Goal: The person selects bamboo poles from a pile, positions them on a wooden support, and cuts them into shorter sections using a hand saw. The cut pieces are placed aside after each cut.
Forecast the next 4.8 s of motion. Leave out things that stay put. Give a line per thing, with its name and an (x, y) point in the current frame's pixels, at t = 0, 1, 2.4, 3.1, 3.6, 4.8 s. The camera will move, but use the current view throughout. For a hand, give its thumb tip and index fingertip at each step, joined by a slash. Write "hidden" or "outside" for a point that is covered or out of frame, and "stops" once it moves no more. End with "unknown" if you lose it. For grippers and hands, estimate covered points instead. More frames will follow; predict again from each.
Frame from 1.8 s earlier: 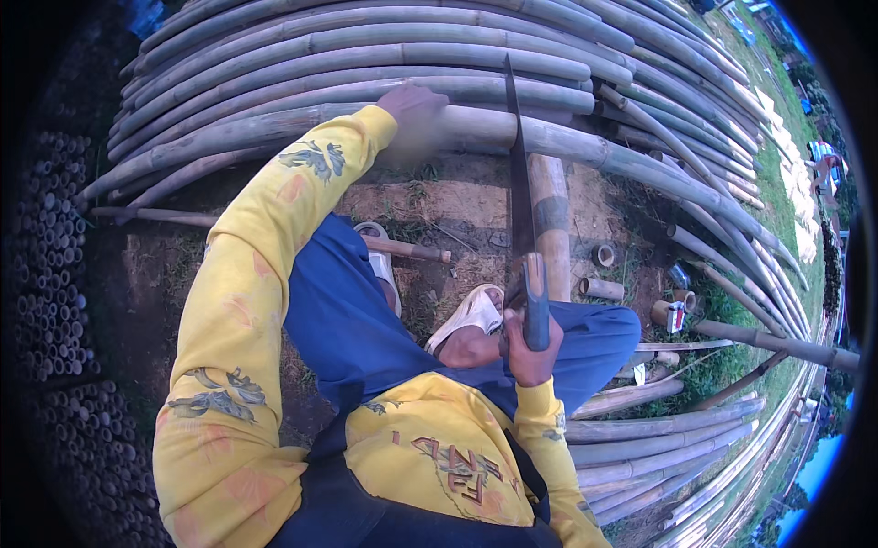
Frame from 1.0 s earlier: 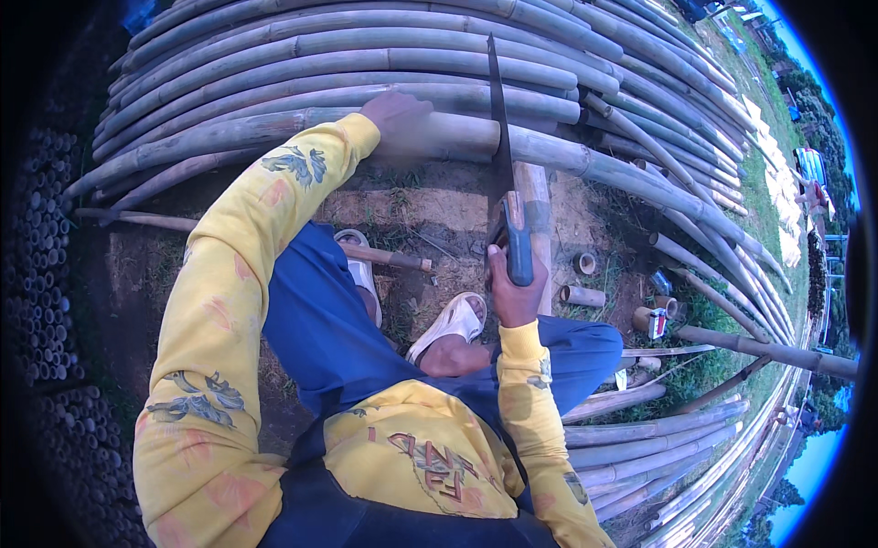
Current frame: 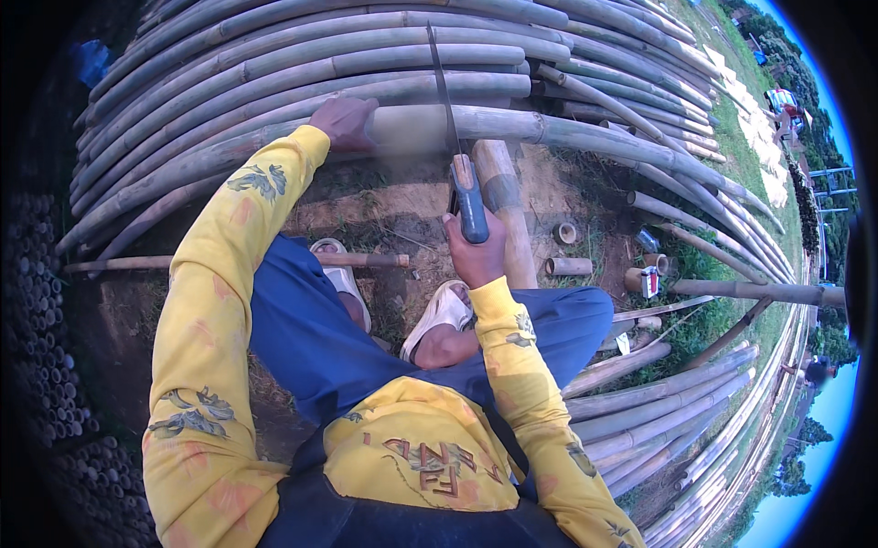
hand saw: (456, 148) (454, 133) (466, 162) (473, 239) (468, 183) (669, 287)
long thick bamboo pole: (473, 123) (474, 116) (479, 124) (474, 122) (481, 121) (599, 131)
left hand: (368, 143)/(368, 112) (366, 140)/(367, 105) (367, 151)/(362, 121) (365, 154)/(358, 123) (368, 154)/(360, 120) (364, 185)/(366, 150)
right hand: (451, 231)/(459, 234) (448, 212)/(457, 216) (461, 258)/(468, 254) (476, 319)/(480, 300) (466, 259)/(472, 250) (614, 382)/(618, 383)

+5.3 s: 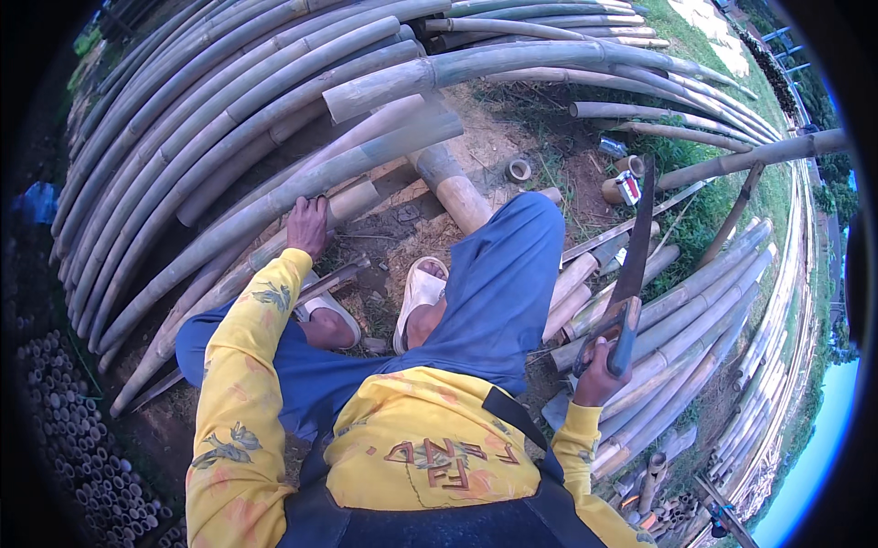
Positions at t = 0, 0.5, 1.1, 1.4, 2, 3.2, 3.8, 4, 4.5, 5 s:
hand saw: (631, 274) (597, 283) (590, 289) (605, 275) (632, 248) hidden hidden hidden hidden hidden
short pale bamboo section: (240, 277) (241, 301) (241, 301) (241, 301) (241, 301) (241, 301) (241, 301) (241, 301) (258, 283) (268, 265)
pinkish bamboo section: (281, 185) (281, 185) (271, 209) (258, 220) (269, 224) (277, 245) (263, 223) (270, 224) stops
grey-green bamboo section: (281, 201) (262, 180) (243, 194) stops
left hand: (331, 233)/(323, 203) (344, 167)/(311, 159) (332, 189)/(314, 161) (314, 191)/(294, 169) (257, 236)/(255, 214) (267, 247)/(273, 225) (223, 239)/(229, 221) (227, 243)/(226, 226) (244, 236)/(228, 209) (273, 190)/(257, 167)
right hand: (603, 338)/(602, 347) (574, 343)/(582, 338) (570, 342)/(578, 337) (548, 328)/(564, 316) (601, 269)/(610, 248) (418, 174)/(404, 152) (372, 192)/(348, 156) (380, 203)/(359, 164) (386, 195)/(398, 195) (381, 180)/(382, 186)

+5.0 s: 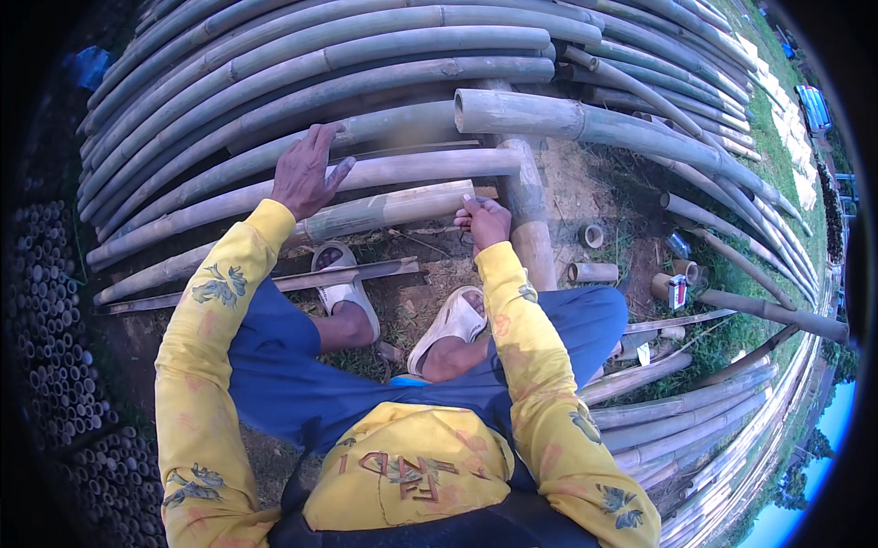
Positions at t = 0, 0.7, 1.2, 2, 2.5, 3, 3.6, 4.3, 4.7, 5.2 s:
long thick bamboo pole: (624, 130) (624, 130) (624, 130) (624, 130) (700, 159) (728, 177) (632, 172) (557, 192) (521, 195) (387, 187)
short pale bamboo section: (309, 227) (323, 252) (271, 251) (277, 296) stops
left hand: (353, 163)/(344, 129) (234, 242)/(225, 243) (247, 236)/(251, 250) (260, 110)/(244, 115) (603, 150)/(608, 107) (603, 152)/(604, 124) (256, 237)/(256, 171) (169, 269)/(162, 241) (184, 248)/(178, 227) (169, 291)/(138, 273)
right hand: (464, 195)/(462, 200) (604, 219)/(604, 229) (591, 237)/(587, 245) (443, 232)/(453, 203) (571, 323)/(615, 304) (560, 300)/(601, 280) (594, 283)/(642, 264) (640, 229)/(622, 162) (622, 218)/(610, 184) (484, 212)/(473, 178)

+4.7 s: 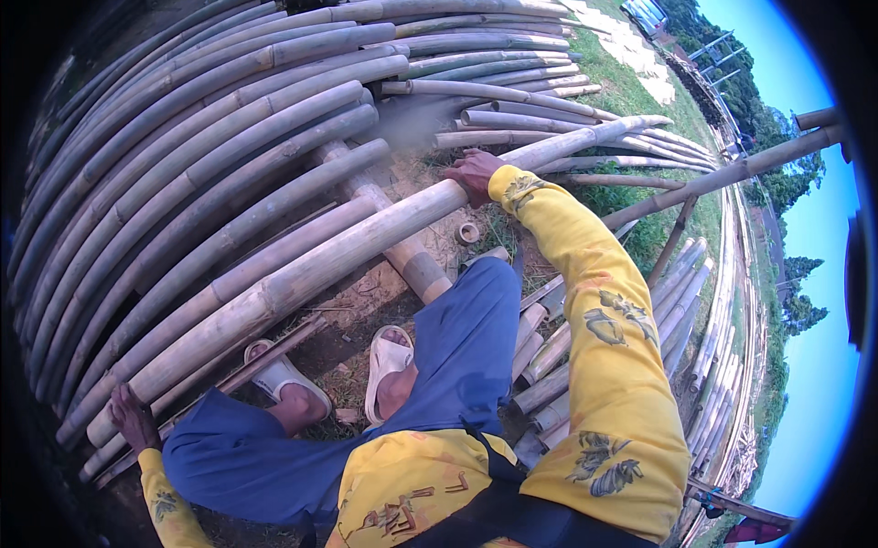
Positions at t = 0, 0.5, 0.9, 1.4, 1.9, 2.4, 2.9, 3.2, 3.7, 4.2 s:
long thick bamboo pole: (384, 229) (275, 275) (219, 295) (224, 305) (237, 297) stops
short pale bamboo section: (192, 388) (192, 388) (159, 404) stops
thin split bamboo strip: (247, 373) (247, 373) (247, 373) (247, 373) (204, 396) (177, 403) (171, 372) (165, 363) (195, 318) (203, 313)
left hand: (135, 402)/(123, 383) (141, 444)/(108, 437) (175, 379)/(184, 376) (170, 364)/(185, 357) (195, 351)/(202, 367) (162, 396)/(170, 393) (151, 359)/(157, 356) (149, 348)/(155, 344) (153, 290)/(136, 275) (316, 275)/(300, 236)
right hand: (476, 201)/(453, 179) (356, 257)/(334, 234) (210, 335)/(192, 311) (187, 334)/(163, 298) (326, 330)/(313, 312) (330, 300)/(320, 298) (370, 267)/(337, 253) (369, 242)/(334, 229) (350, 238)/(328, 223) (348, 240)/(330, 218)

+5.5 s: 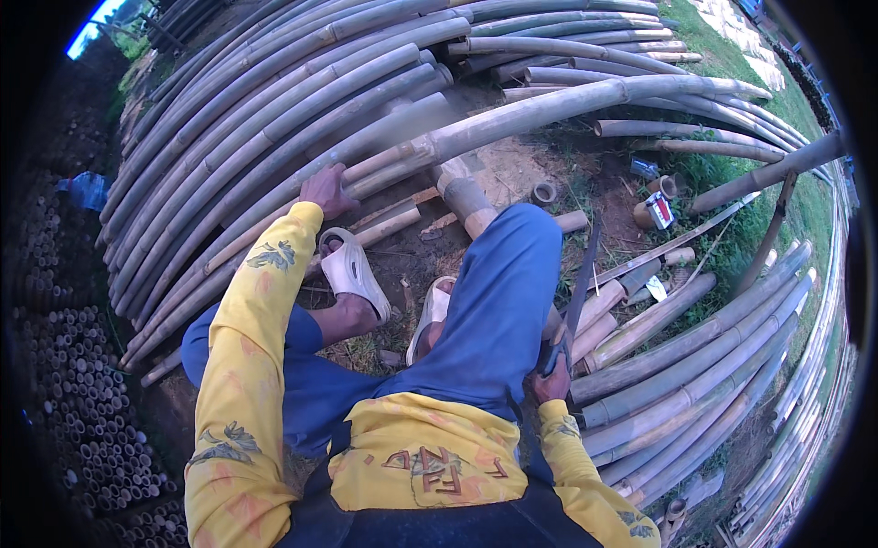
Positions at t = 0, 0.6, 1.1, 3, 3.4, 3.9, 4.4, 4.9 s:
hand saw: (576, 308) (634, 268) (447, 195) (468, 257) (430, 166) (424, 156) (430, 166) (423, 164)
long thick bamboo pole: (446, 142) (438, 137) (442, 139) (430, 148) (425, 140) (343, 178) stops
thin split bamboo strip: (281, 215) (253, 211) (253, 204) (262, 204) (237, 211) (160, 255) (204, 317) (183, 369)
left hand: (355, 205)/(341, 172) (350, 197)/(335, 166) (357, 200)/(345, 166) (365, 208)/(347, 180) (363, 185)/(343, 165) (281, 177)/(278, 175) (275, 275)/(261, 277) (286, 308)/(279, 309)
right hand: (535, 370)/(553, 354) (597, 382)/(602, 383) (468, 274)/(479, 271) (486, 330)/(487, 318) (451, 234)/(455, 223) (458, 227)/(466, 227) (459, 231)/(465, 227) (453, 231)/(456, 222)

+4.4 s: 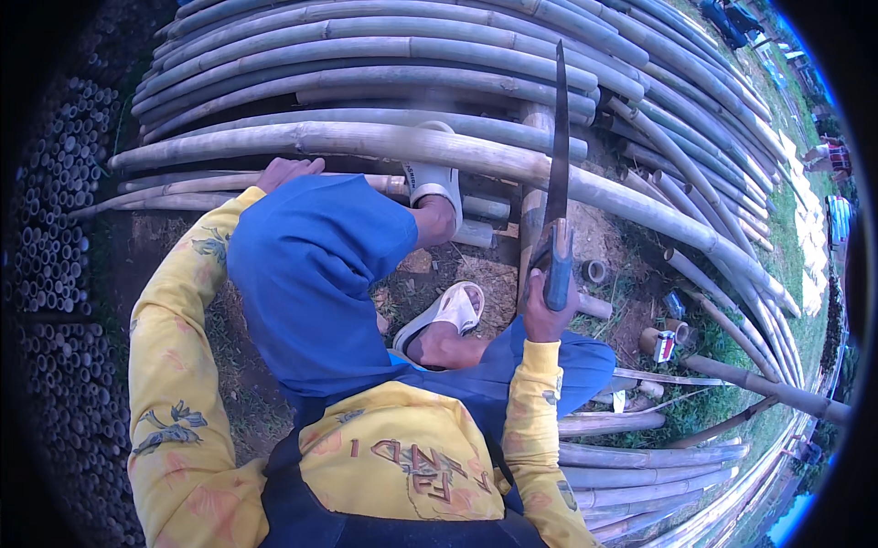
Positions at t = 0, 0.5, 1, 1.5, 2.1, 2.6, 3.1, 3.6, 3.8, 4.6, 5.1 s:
hand saw: (557, 203) (557, 199) (558, 199) (537, 286) (550, 252) (557, 219) (566, 181) (559, 197) (534, 291) (547, 253) (537, 286)
long thick bamboo pole: (521, 164) (521, 164) (558, 174) (566, 180) (570, 180) (577, 177) (579, 175) (577, 175) (567, 172) (577, 171) (569, 167)
thin split bamboo strip: (247, 181) (190, 222) stops
left hand: (334, 178)/(317, 168) (318, 212)/(309, 206) (498, 179)/(510, 130) (503, 181)/(504, 152) (509, 176)/(512, 147) (506, 174)/(509, 145) (506, 174)/(509, 144) (507, 172)/(509, 140) (505, 172)/(505, 141) (501, 157)/(502, 139) (504, 168)/(501, 135)
right hand: (540, 273)/(545, 274) (538, 272)/(545, 267) (535, 270)/(543, 264) (512, 357)/(521, 348) (523, 328)/(534, 318) (525, 305)/(532, 301) (532, 274)/(539, 275) (528, 284)/(537, 280) (507, 369)/(518, 360) (518, 328)/(528, 318) (513, 359)/(524, 349)

